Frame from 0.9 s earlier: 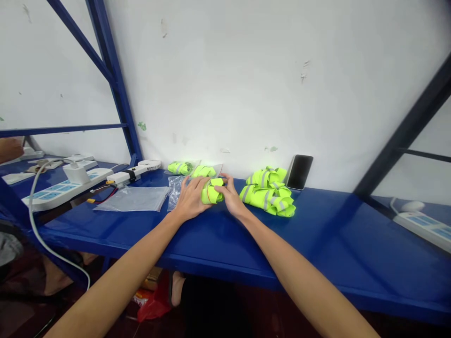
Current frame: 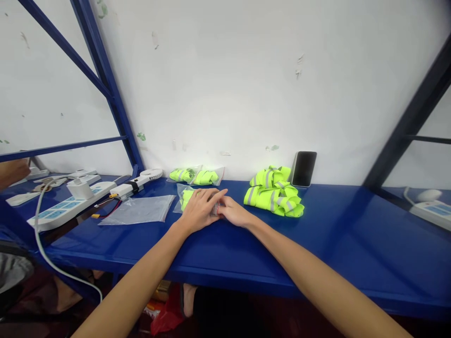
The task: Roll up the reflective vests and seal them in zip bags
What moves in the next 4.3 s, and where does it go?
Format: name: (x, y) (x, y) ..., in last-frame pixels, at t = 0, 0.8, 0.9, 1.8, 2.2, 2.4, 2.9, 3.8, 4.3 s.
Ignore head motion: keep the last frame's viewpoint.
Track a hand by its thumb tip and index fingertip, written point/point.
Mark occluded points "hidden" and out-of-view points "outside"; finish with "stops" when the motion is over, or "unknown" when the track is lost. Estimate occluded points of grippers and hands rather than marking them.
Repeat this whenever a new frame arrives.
neon reflective vest: (193, 200) (191, 215) (190, 216) (190, 216) (191, 217) (193, 214) (196, 216) stops
clear zip bag: (194, 201) (197, 211) (196, 213) (198, 211) (198, 213) (200, 211) (200, 211) stops
left hand: (221, 213)/(226, 191) (213, 189)/(209, 201) (212, 189)/(208, 199) (205, 189)/(205, 196) (212, 188)/(211, 196) (215, 186)/(212, 195) (209, 183)/(207, 194) (207, 183)/(207, 192) (213, 192)/(211, 194)
right hand: (215, 211)/(207, 205) (216, 202)/(212, 203) (215, 204)/(217, 208) (224, 202)/(218, 211) (219, 202)/(218, 201) (221, 195)/(219, 200) (216, 198)/(215, 201) stops

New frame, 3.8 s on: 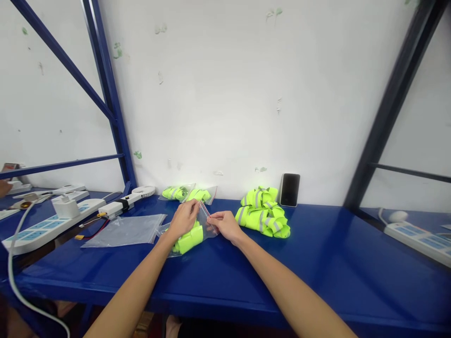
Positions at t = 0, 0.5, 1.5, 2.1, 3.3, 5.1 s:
neon reflective vest: (189, 238) (187, 239) (187, 241) (184, 237) (222, 196) (222, 196)
clear zip bag: (192, 232) (189, 234) (190, 237) (187, 232) (225, 195) (225, 195)
neon reflective vest: (264, 221) (264, 221) (264, 221) (264, 221) (264, 221) (224, 222)
clear zip bag: (128, 230) (128, 230) (128, 230) (128, 230) (148, 225) (162, 227)
left hand: (200, 203)/(199, 211) (205, 212)/(203, 214) (206, 211)/(206, 217) (198, 204)/(198, 211) (177, 221)/(179, 214) (213, 229)/(215, 204)
right hand: (206, 219)/(207, 220) (206, 220)/(206, 220) (206, 216)/(206, 221) (213, 233)/(214, 240) (225, 193)/(225, 192) (237, 203)/(233, 200)

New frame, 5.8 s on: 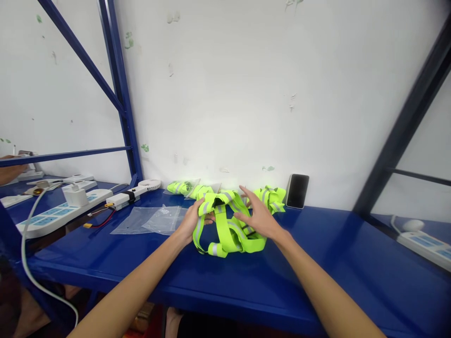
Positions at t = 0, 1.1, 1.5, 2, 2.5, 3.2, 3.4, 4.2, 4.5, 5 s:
neon reflective vest: (228, 223) (235, 238) (237, 246) (219, 245) (220, 252) (217, 256) stops
left hand: (206, 198)/(212, 207) (223, 225)/(228, 199) (218, 196)/(221, 193) (207, 166)/(223, 175) (223, 205)/(220, 200) (218, 207)/(218, 197) (218, 211)/(223, 199) (213, 198)/(227, 199) (211, 197)/(230, 205) (210, 202)/(229, 205)
right hand: (236, 213)/(239, 188) (237, 200)/(232, 201) (241, 211)/(233, 188) (238, 177)/(235, 193) (236, 201)/(229, 208) (223, 222)/(224, 205) (229, 215)/(230, 200) (240, 217)/(231, 197) (240, 218)/(223, 200) (233, 212)/(230, 195)

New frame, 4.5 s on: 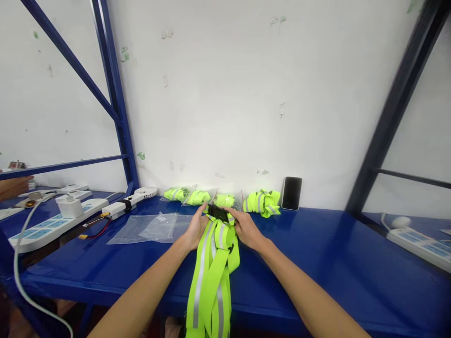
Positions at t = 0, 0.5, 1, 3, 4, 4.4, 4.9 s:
neon reflective vest: (214, 263) (213, 261) (219, 265) (232, 228) (231, 216) (227, 214) (226, 218)
left hand: (207, 202)/(227, 210) (207, 208)/(226, 209) (211, 215)/(222, 203) (224, 217)/(220, 204) (221, 229)/(226, 207) (227, 227)/(226, 213) (219, 221)/(219, 210)
right hand: (237, 222)/(220, 205) (229, 217)/(226, 200) (237, 208)/(224, 210) unknown

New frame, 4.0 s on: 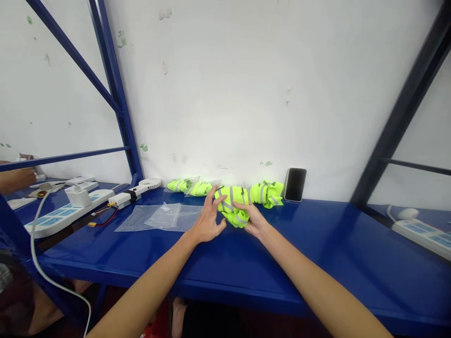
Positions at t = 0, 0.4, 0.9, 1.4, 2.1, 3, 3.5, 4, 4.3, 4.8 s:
neon reflective vest: (233, 206) (229, 204) (228, 208) (229, 211) (224, 212) (231, 207) (228, 210) (229, 207) (227, 208) (222, 209)
clear zip bag: (172, 217) (172, 217) (172, 217) (172, 217) (177, 214) (189, 214) (188, 212) (188, 217) stops
left hand: (223, 219)/(228, 197) (229, 216)/(228, 203) (221, 211)/(221, 201) (216, 209)/(221, 197) (201, 198)/(206, 203) (224, 219)/(223, 198) (226, 220)/(222, 196) (230, 215)/(225, 195) (228, 212)/(222, 193) (215, 202)/(218, 192)
right hand: (233, 204)/(232, 193) (230, 208)/(232, 194) (226, 209)/(230, 194) (229, 205)/(233, 197) (227, 206)/(229, 201) (233, 198)/(234, 199) (229, 201)/(230, 201) (233, 200)/(233, 203) (228, 200)/(230, 199) (221, 206)/(226, 197)

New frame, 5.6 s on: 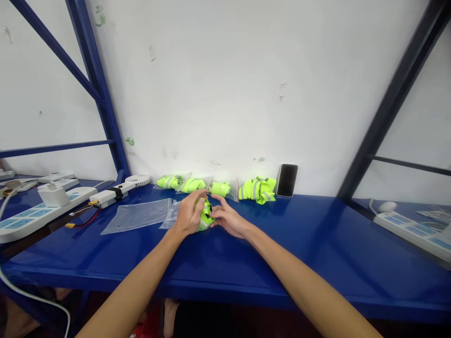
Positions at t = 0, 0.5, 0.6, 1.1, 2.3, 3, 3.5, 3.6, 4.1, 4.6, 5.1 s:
neon reflective vest: (204, 215) (186, 221) (186, 221) (196, 224) (188, 226) (184, 227) (188, 228) (188, 229) stops
clear zip bag: (184, 215) (190, 221) (190, 221) (196, 221) (190, 222) (187, 222) (191, 224) (192, 224) stops
left hand: (206, 200)/(212, 193) (231, 211)/(232, 205) (229, 207)/(230, 200) (216, 194)/(222, 192) (204, 194)/(201, 201) (195, 192)/(193, 199) (201, 194)/(199, 200) (203, 195)/(201, 201) (202, 196)/(201, 203) (205, 197)/(204, 203) (208, 199)/(208, 204)
right hand: (210, 215)/(207, 201) (209, 217)/(210, 213) (210, 217)/(210, 214) (212, 219)/(209, 216) (211, 212)/(211, 220) (208, 217)/(214, 221) (210, 217)/(210, 211) stops

